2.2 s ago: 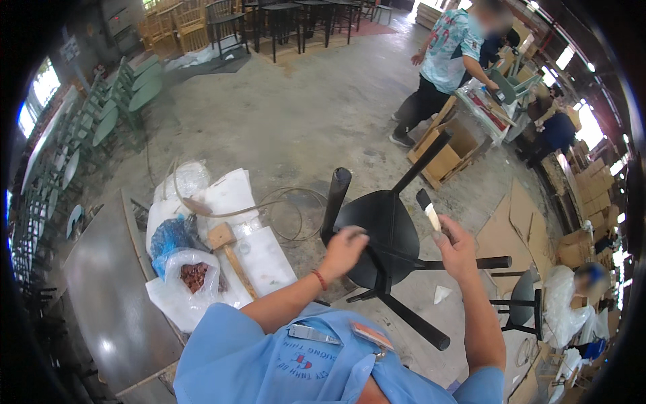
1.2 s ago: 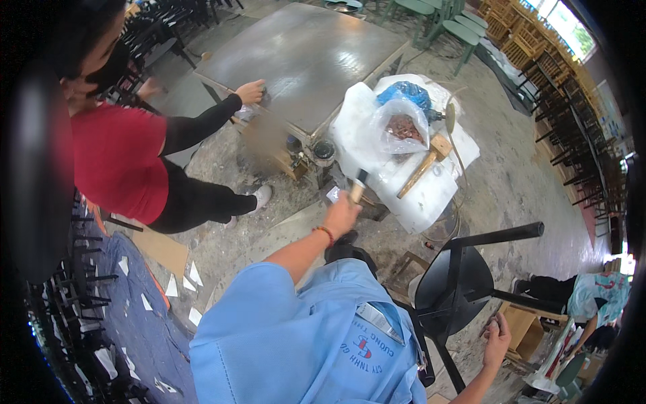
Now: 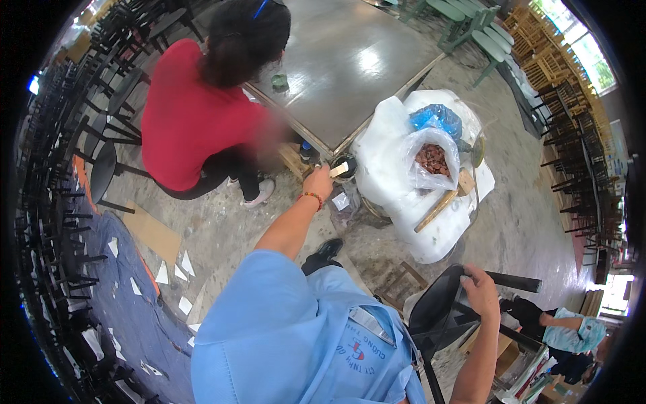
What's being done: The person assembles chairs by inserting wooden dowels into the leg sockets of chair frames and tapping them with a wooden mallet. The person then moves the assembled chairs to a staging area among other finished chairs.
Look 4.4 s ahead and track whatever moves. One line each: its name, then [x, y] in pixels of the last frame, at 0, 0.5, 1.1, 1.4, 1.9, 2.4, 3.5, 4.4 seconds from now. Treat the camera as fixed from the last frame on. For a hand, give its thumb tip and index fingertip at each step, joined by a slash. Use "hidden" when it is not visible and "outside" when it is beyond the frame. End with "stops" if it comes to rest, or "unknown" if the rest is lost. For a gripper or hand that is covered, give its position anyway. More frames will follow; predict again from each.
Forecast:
wooden mallet: [450, 197] [450, 197] [450, 197] [450, 197] [450, 197] [459, 197] [445, 271] [485, 387]
left hand: [332, 179]/[326, 173] [304, 170]/[304, 161] [304, 170]/[304, 151] [304, 168]/[304, 158] [387, 186]/[388, 178] [437, 177]/[436, 159] [425, 137]/[433, 140] [432, 136]/[437, 151]
right hand: [465, 281]/[467, 269] [456, 280]/[459, 267] [453, 280]/[456, 268] [448, 278]/[448, 269] [435, 226]/[444, 226] [438, 224]/[440, 223] [407, 300]/[411, 294] [403, 401]/[422, 390]

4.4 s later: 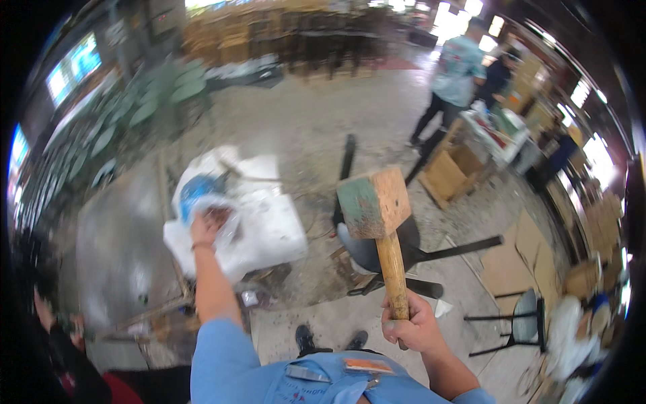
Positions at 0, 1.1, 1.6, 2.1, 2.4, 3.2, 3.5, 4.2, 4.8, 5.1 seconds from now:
wooden mallet: [387, 242] [500, 254] [528, 244] [542, 241] [537, 258] [534, 251] [535, 247] [532, 250] [536, 203] [525, 176]
left hand: [198, 210]/[212, 210] [471, 266]/[474, 268] [505, 275]/[501, 264] [497, 257]/[493, 251] [491, 229]/[487, 228] [492, 233]/[487, 230] [491, 234]/[488, 231] [484, 245]/[474, 232] [517, 225]/[516, 223] [513, 200]/[511, 208]
right hand: [389, 327]/[384, 304] [484, 277]/[485, 270] [506, 264]/[505, 258] [519, 271]/[517, 266] [517, 288]/[514, 282] [521, 275]/[520, 261] [524, 271]/[522, 256] [530, 262]/[530, 250] [518, 237]/[518, 227] [517, 208]/[517, 197]

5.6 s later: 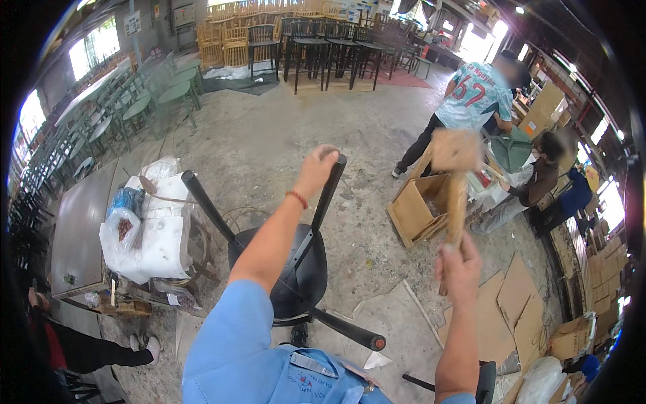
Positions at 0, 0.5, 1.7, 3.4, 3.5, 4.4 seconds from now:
wooden mallet: [457, 187] [396, 181] [483, 56] [230, 214] [224, 210] [220, 195]
left hand: [338, 157]/[335, 153] [342, 156]/[347, 157] [346, 176]/[339, 160] [217, 291]/[224, 272] [210, 285]/[216, 267] [201, 167]/[210, 164]
right hand: [443, 247]/[443, 233] [398, 230]/[399, 214] [439, 127]/[437, 107] [242, 268]/[246, 261] [235, 263]/[238, 257] [226, 237]/[232, 247]

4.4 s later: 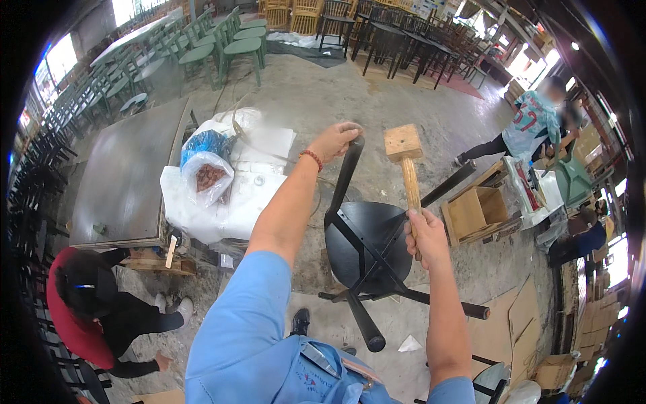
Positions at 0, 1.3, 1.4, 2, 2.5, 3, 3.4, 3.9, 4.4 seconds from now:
wooden mallet: [409, 171] [412, 196] [436, 205] [408, 348] [438, 370] [443, 377] [431, 373] [421, 381] outside
left hand: [358, 132]/[362, 132] [357, 162]/[347, 152] [355, 159]/[343, 155] [377, 356]/[377, 357] [389, 389]/[390, 378] [361, 343]/[361, 329] [373, 324]/[379, 313] [373, 325]/[377, 312] [377, 332]/[374, 311]
right hand: [411, 212]/[409, 221] [429, 227]/[427, 223] [441, 247]/[438, 250] [387, 369]/[389, 364] [397, 386]/[403, 379] [419, 387]/[420, 374] [412, 389]/[414, 373] [422, 389]/[431, 366] outside/[513, 389]

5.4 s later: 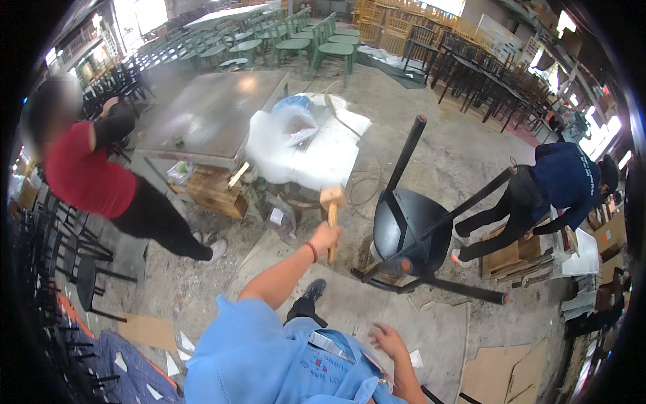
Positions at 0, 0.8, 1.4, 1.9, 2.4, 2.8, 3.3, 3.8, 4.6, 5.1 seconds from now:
wooden mallet: [333, 214] [324, 137] [324, 137] hidden hidden hidden hidden hidden hidden hidden
black wooden chair: [413, 232] [413, 232] [415, 232] [412, 233] [443, 219] [472, 261] [478, 318] [481, 323] [492, 376] outside
small brown leg plug: [406, 266] [406, 266] [405, 262] [491, 273] hidden hidden hidden hidden hidden hidden
left hand: [340, 227]/[337, 231] [326, 269]/[321, 267] [414, 307]/[417, 288] [448, 281]/[449, 274] [521, 179]/[518, 180] [582, 248]/[578, 248] [561, 317]/[559, 317] [565, 339]/[563, 339] [530, 314]/[525, 313] [481, 394]/[462, 396]
right hand: [371, 333]/[372, 324] [372, 314]/[370, 314] [410, 385]/[405, 383] outside outside outside unknown

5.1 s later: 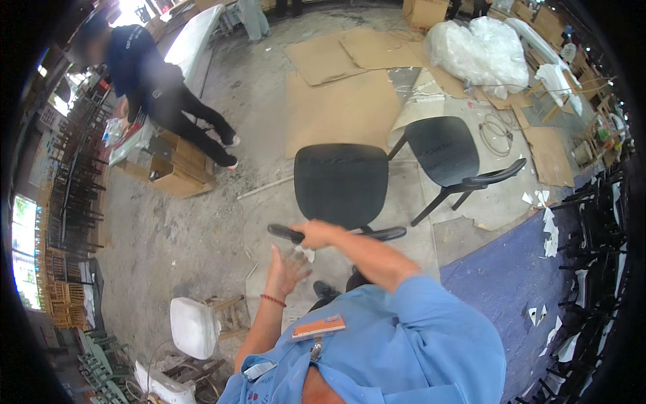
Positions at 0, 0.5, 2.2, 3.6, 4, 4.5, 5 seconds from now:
black wooden chair: [341, 185] [362, 184] [371, 158] hidden hidden hidden hidden
black wooden chair: [442, 149] [451, 145] [455, 141] hidden hidden hidden hidden
left hand: [273, 245]/[294, 249] [348, 242]/[357, 249] [381, 206]/[370, 203] outside unknown
right hand: [305, 248]/[290, 228] [469, 197]/[471, 182] [458, 175]/[450, 170] [303, 389]/[305, 385] outside outside outside

